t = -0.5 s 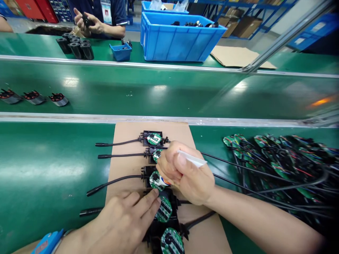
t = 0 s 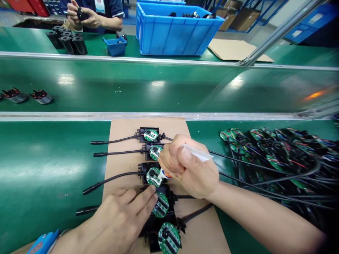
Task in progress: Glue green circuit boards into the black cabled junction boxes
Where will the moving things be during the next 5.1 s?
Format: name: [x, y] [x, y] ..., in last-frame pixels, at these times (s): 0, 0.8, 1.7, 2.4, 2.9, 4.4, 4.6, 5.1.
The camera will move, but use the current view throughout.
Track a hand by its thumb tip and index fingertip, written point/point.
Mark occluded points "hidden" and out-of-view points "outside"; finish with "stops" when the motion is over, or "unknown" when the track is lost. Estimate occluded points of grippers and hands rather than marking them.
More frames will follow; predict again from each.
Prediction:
white glue tube: [180, 164] [174, 192] [185, 190] [196, 243] outside [172, 207] [174, 166] [211, 117]
left hand: [138, 216]/[157, 197] outside/[161, 229] outside/[161, 228] outside outside unknown
right hand: [182, 148]/[180, 164] [176, 203]/[171, 213] [187, 206]/[183, 216] outside unknown

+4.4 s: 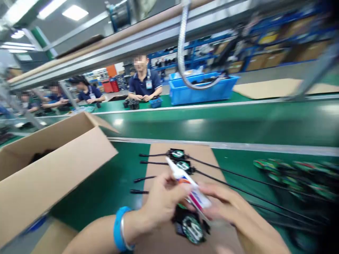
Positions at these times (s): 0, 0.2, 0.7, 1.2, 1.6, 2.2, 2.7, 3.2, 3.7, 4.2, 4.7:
white glue tube: [191, 189] [192, 169] [232, 146] [239, 155] stops
left hand: [198, 189]/[191, 186] [205, 171]/[196, 169] [164, 215]/[169, 211] [168, 220]/[172, 224] [174, 218]/[177, 223] [171, 216]/[175, 219] [171, 214]/[175, 219] [179, 232]/[190, 229] [180, 239]/[192, 239] [182, 246]/[199, 234] [179, 240]/[197, 228]
right hand: [205, 220]/[201, 198] [203, 176]/[199, 161] [226, 159]/[231, 165] [230, 242]/[219, 237] [215, 247]/outside [202, 245]/[190, 225] [203, 248]/[192, 229] [220, 253]/[206, 237] [213, 236]/[213, 248] [212, 240]/[210, 247] [213, 230]/[205, 232]

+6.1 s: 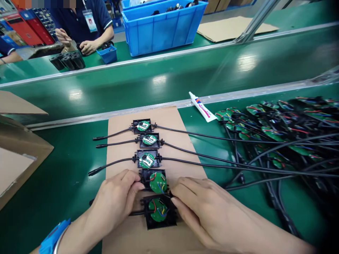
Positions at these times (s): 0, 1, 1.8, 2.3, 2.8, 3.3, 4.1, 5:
black cabled junction box with green board: [148, 159] [148, 159] [148, 159] [148, 159] [148, 159] [148, 159] [148, 159] [149, 173]
black cabled junction box with green board: [157, 181] [149, 177] [150, 177] [154, 178] [155, 176] [155, 177] [154, 177] [154, 186]
left hand: [138, 181]/[139, 183] [129, 180]/[138, 178] [132, 194]/[143, 177] [142, 191]/[156, 186] [141, 191]/[159, 181] [142, 194]/[160, 177] [147, 195]/[161, 177] [129, 172]/[134, 169]
right hand: [179, 199]/[178, 206] [163, 184]/[153, 182] [166, 191]/[153, 179] [174, 188]/[181, 197] [166, 174]/[174, 189] [172, 177]/[168, 179] [170, 176]/[167, 182] [176, 167]/[169, 167]

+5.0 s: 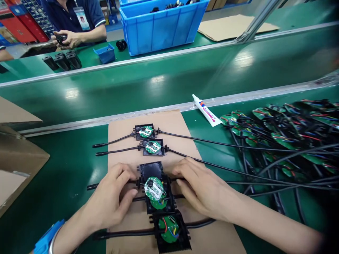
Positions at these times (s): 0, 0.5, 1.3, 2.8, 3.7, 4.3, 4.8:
black cabled junction box with green board: [154, 183] [153, 175] [150, 169] [152, 170] [150, 167] [152, 177] [152, 177]
left hand: [132, 184]/[137, 180] [133, 181]/[137, 182] [128, 175]/[137, 170] [144, 181]/[154, 178] [144, 186]/[161, 171] [133, 151]/[135, 150] [140, 148]/[141, 148]
right hand: [183, 178]/[175, 178] [181, 188]/[182, 197] [163, 184]/[157, 176] [169, 169]/[170, 176] [169, 168]/[166, 175] [180, 154]/[177, 155] [165, 152]/[166, 152]

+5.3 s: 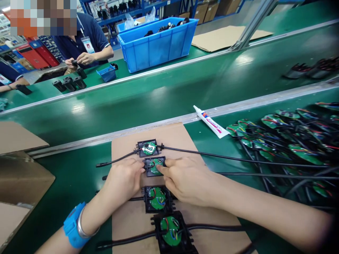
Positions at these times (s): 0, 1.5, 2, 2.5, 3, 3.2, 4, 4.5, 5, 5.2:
black cabled junction box with green board: [148, 148] [148, 148] [148, 148] [148, 148] [149, 149] [147, 150] [145, 148] [148, 156] stops
black cabled junction box with green board: [155, 167] [159, 166] [158, 167] [157, 164] [157, 177] stops
left hand: [140, 167]/[145, 166] [152, 176]/[158, 175] [149, 178]/[163, 171] [155, 181]/[165, 169] [129, 152]/[130, 152] [129, 150]/[133, 150] [134, 151]/[134, 155] [132, 157]/[135, 162] [130, 169]/[142, 154] [132, 170]/[143, 155]
right hand: [167, 175]/[163, 173] [172, 165]/[173, 170] [171, 167]/[172, 170] [173, 166]/[171, 174] [168, 149]/[164, 146] [165, 150]/[164, 154] [155, 150]/[152, 152] [158, 160]/[155, 161] stops

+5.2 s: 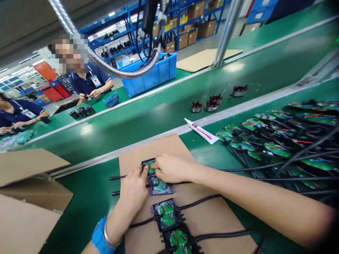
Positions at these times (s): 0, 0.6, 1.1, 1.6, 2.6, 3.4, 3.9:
black cabled junction box with green board: [150, 167] [150, 168] [150, 168] [151, 167] [147, 180] stops
black cabled junction box with green board: [167, 214] [167, 214] [167, 214] [167, 214] [167, 214] [167, 214] [145, 187]
black cabled junction box with green board: [179, 241] [179, 241] [179, 241] [179, 241] [179, 241] [179, 241] [164, 206]
black cabled junction box with green board: outside outside outside outside outside outside [172, 217]
left hand: [137, 182]/[146, 168] [148, 174]/[153, 174] [149, 177]/[157, 169] [147, 177]/[157, 168] [150, 252]/[148, 227] [152, 245]/[150, 205] [119, 225]/[120, 195]
right hand: [158, 171]/[156, 171] [161, 165]/[162, 169] [164, 167]/[162, 170] [161, 163]/[161, 166] [182, 209]/[175, 200] [191, 215]/[173, 187] [200, 206]/[178, 185]

